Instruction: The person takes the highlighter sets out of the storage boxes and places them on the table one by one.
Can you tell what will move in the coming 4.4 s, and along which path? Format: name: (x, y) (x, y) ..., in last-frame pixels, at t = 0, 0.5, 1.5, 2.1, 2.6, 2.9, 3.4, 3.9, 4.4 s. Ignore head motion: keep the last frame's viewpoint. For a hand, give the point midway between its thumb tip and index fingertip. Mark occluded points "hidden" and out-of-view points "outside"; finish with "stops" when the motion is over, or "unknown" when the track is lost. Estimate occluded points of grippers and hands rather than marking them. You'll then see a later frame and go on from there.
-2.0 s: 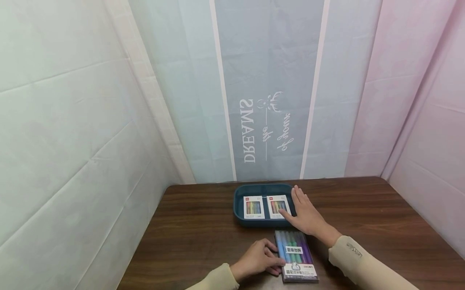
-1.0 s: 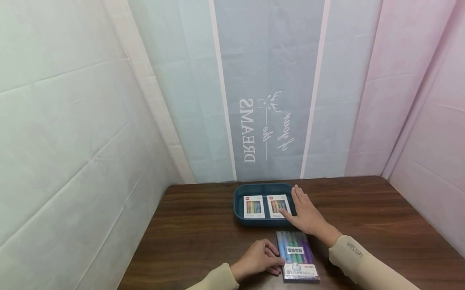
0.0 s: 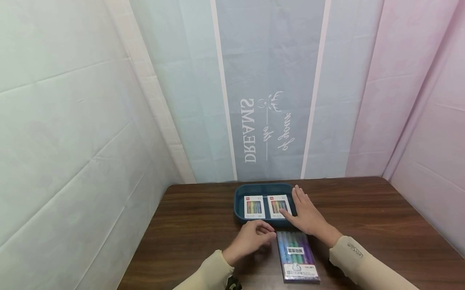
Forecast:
left hand: (279, 237) (280, 221) (275, 204) (276, 203) (275, 203) (275, 204) (276, 207) stops

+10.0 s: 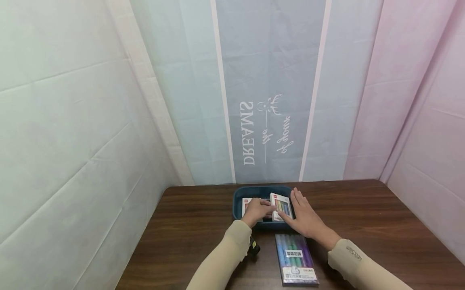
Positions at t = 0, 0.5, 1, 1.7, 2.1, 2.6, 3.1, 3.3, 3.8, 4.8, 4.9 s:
white box of pastel highlighters: (281, 207) (281, 207) (279, 206) (274, 204) (272, 203) (271, 201) (270, 200) (269, 199) (266, 199) (263, 199) (262, 199)
left hand: (279, 209) (278, 208) (276, 205) (271, 203) (269, 203) (267, 201) (265, 199) (265, 199) (262, 199) (257, 199) (257, 199)

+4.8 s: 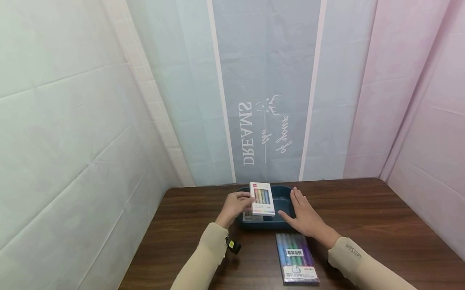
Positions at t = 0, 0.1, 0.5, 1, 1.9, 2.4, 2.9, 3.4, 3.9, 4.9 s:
white box of pastel highlighters: (262, 198) (262, 198) (260, 199) (258, 201) (254, 206) (251, 209) (250, 213) (249, 217) (248, 220) (252, 234)
left hand: (257, 199) (256, 198) (254, 199) (252, 202) (246, 206) (243, 209) (241, 213) (241, 218) (240, 221) (244, 235)

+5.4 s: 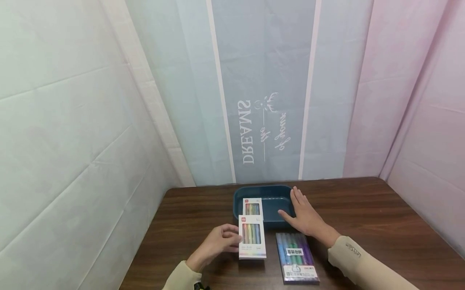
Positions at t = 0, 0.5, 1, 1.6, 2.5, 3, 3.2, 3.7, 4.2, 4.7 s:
white box of pastel highlighters: (252, 237) (252, 240) (255, 239) (256, 237) (258, 242) (259, 245) (259, 246) (263, 249) stops
left hand: (244, 238) (245, 241) (248, 241) (248, 238) (250, 244) (251, 247) (252, 248) (254, 252) stops

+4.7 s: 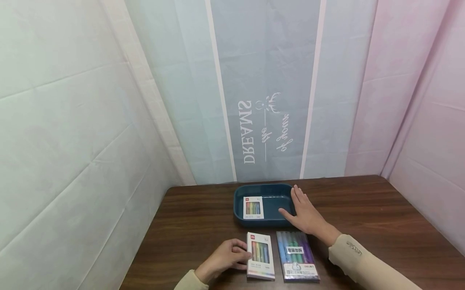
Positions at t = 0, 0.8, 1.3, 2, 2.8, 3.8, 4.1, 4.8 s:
left hand: (254, 257) (256, 258) (255, 259) (256, 260) (255, 259) (252, 250) (252, 243) (253, 226)

